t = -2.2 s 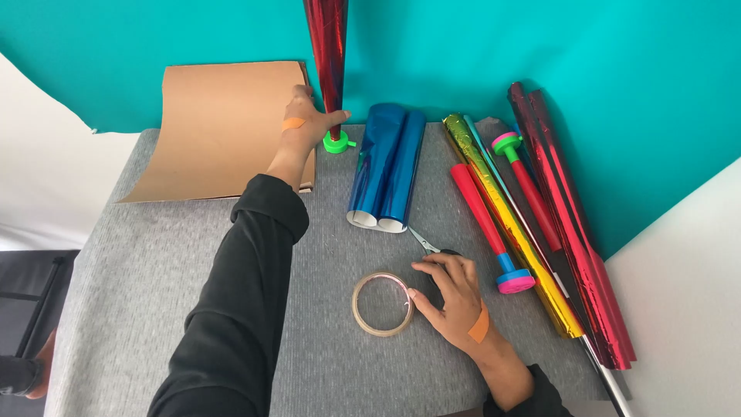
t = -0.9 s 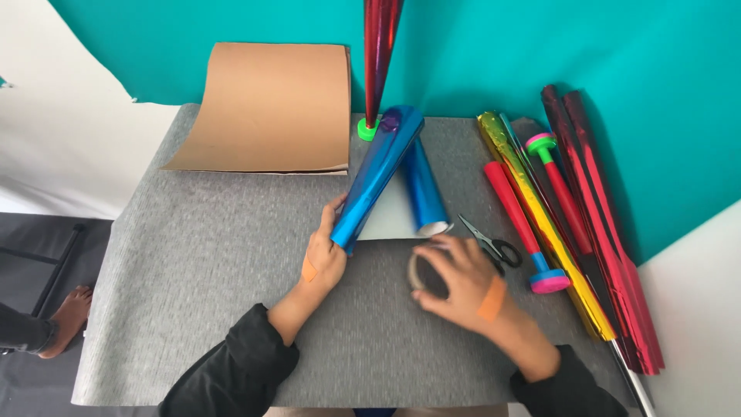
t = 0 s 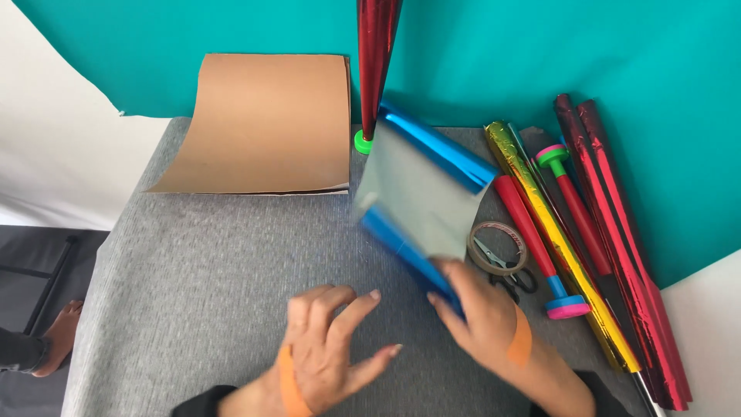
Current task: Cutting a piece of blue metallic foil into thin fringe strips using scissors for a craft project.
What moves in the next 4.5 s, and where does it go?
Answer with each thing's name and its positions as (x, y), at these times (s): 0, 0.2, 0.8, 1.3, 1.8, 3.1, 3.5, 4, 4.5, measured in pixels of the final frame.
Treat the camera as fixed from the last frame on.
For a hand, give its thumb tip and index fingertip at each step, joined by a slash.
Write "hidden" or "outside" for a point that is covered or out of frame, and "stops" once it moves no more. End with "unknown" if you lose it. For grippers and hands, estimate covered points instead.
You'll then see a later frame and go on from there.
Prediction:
blue metallic foil sheet: (421, 203) (417, 246) (402, 298) (406, 294) (409, 287) (402, 285) stops
red foil cone horn with green mouthpiece: (375, 58) (375, 58) (375, 58) (253, 136) (278, 144) stops
left hand: (403, 352)/(378, 294) (349, 355)/(352, 286) (299, 343)/(294, 330) (155, 129)/(144, 129) (318, 348)/(332, 296) (323, 293)/(321, 273) (328, 293)/(320, 273) (329, 293)/(327, 275) (331, 295)/(326, 278)
right hand: (438, 304)/(428, 266) (429, 349)/(386, 323) (475, 385)/(472, 375) (477, 375)/(477, 366) (492, 379)/(494, 372) (469, 313)/(476, 310) (469, 304)/(479, 305) stops

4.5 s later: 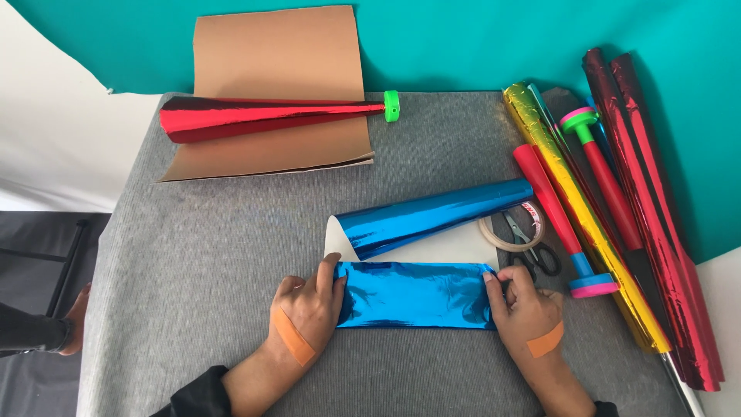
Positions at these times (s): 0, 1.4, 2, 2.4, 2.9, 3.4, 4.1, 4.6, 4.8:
left hand: (341, 277)/(335, 260) (344, 282)/(346, 268) (383, 312)/(353, 275) (373, 320)/(413, 307) (419, 318)/(409, 305) (416, 321)/(411, 302) stops
right hand: (487, 282)/(499, 286) (488, 283)/(508, 275) (486, 285)/(500, 284) (490, 287)/(470, 277) (427, 318)/(472, 285) (425, 325)/(473, 283) (479, 327)/(504, 307) (503, 331)/(509, 314) (438, 365)/(435, 323)

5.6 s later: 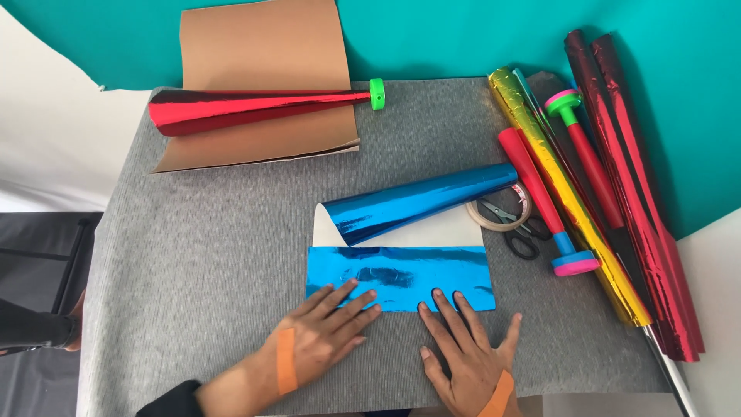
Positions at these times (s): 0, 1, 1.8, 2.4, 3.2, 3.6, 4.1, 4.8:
blue metallic foil sheet: (404, 243) (403, 244) (404, 243) (403, 244) (399, 257) (405, 258) (403, 262) (429, 278)
black-handled scissors: (515, 226) (515, 226) (515, 226) (515, 226) (505, 237) (528, 272) (497, 335) (482, 324)
left hand: (363, 340)/(380, 309) (350, 346)/(356, 314) (334, 347)/(339, 312) (332, 346)/(330, 305) (347, 331)/(338, 300) (363, 321)/(355, 273) (357, 304)/(302, 266) (416, 368)/(401, 343)
right hand: (422, 343)/(421, 305) (416, 347)/(421, 305) (422, 346)/(423, 306) (476, 340)/(486, 306) (515, 265)/(524, 229) (538, 301)/(547, 271) (500, 361)/(478, 323) (454, 334)/(476, 321)

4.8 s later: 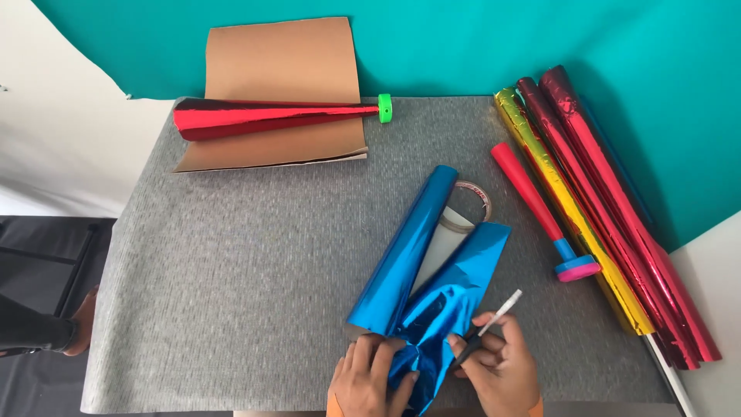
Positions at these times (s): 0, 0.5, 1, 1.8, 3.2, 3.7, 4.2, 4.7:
blue metallic foil sheet: (431, 284) (462, 311) (404, 289) (346, 264) (352, 259) stops
black-handled scissors: (482, 330) (574, 385) (539, 349) (447, 388) (440, 376) (429, 372) (427, 366) (431, 361)
right hand: (455, 339)/(477, 327) (524, 372)/(557, 361) (491, 371)/(518, 332) outside/(410, 407) (473, 392)/(407, 400) (459, 383)/(403, 372) (450, 381)/(397, 389) (456, 375)/(399, 381)

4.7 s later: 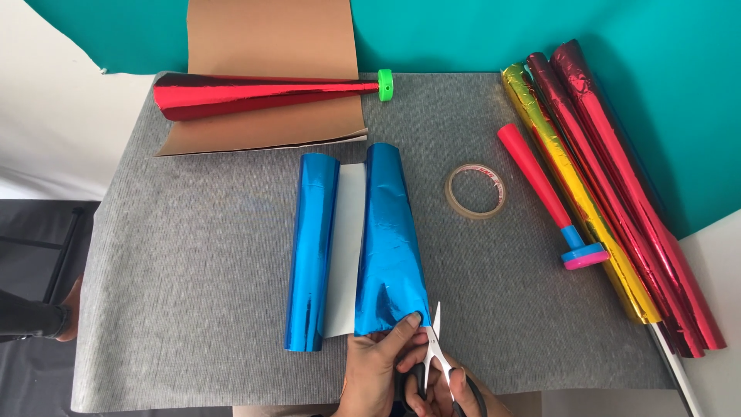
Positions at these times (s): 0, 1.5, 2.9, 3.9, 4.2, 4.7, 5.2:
left hand: (413, 315)/(418, 322) (418, 319)/(420, 317) (418, 318)/(417, 312) (417, 321)/(413, 310) (417, 323)/(412, 310) (416, 326)/(413, 322) (398, 314)/(391, 302)
right hand: (461, 366)/(401, 370) (460, 372)/(407, 376) (454, 370)/(410, 353) (463, 362)/(407, 374) (464, 361)/(408, 374) (458, 357)/(412, 376) (466, 354)/(414, 369)

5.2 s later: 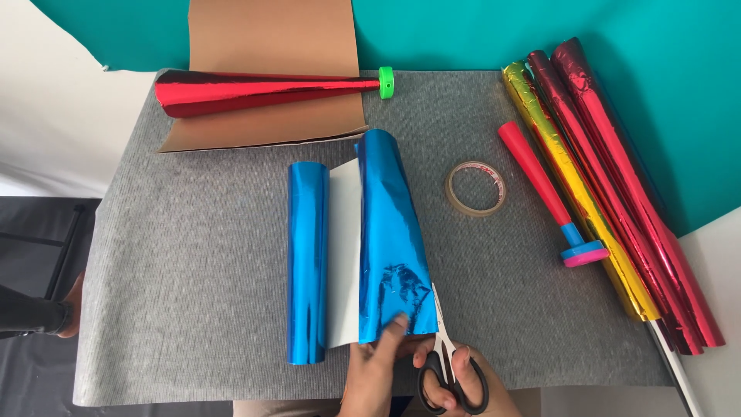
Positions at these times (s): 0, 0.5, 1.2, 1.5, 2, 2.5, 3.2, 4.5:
blue metallic foil sheet: (357, 249) (352, 258) (358, 265) (357, 267) (360, 265) (343, 252) (347, 250) (351, 259)
black-handled scissors: (443, 343) (441, 346) (446, 345) (446, 345) (446, 346) (476, 354) (483, 332) (453, 324)
left hand: (399, 310)/(392, 298) (385, 309)/(374, 293) (393, 317)/(367, 304) (395, 319)/(368, 303) (394, 319)/(364, 300) (368, 303)/(351, 275) (369, 303)/(368, 284) (382, 310)/(357, 289)
right hand: (466, 350)/(414, 365) (465, 355)/(408, 367) (469, 351)/(407, 358) (468, 352)/(408, 362) (471, 355)/(412, 361) (458, 366)/(474, 359) (502, 370)/(493, 322) (480, 333)/(433, 332)

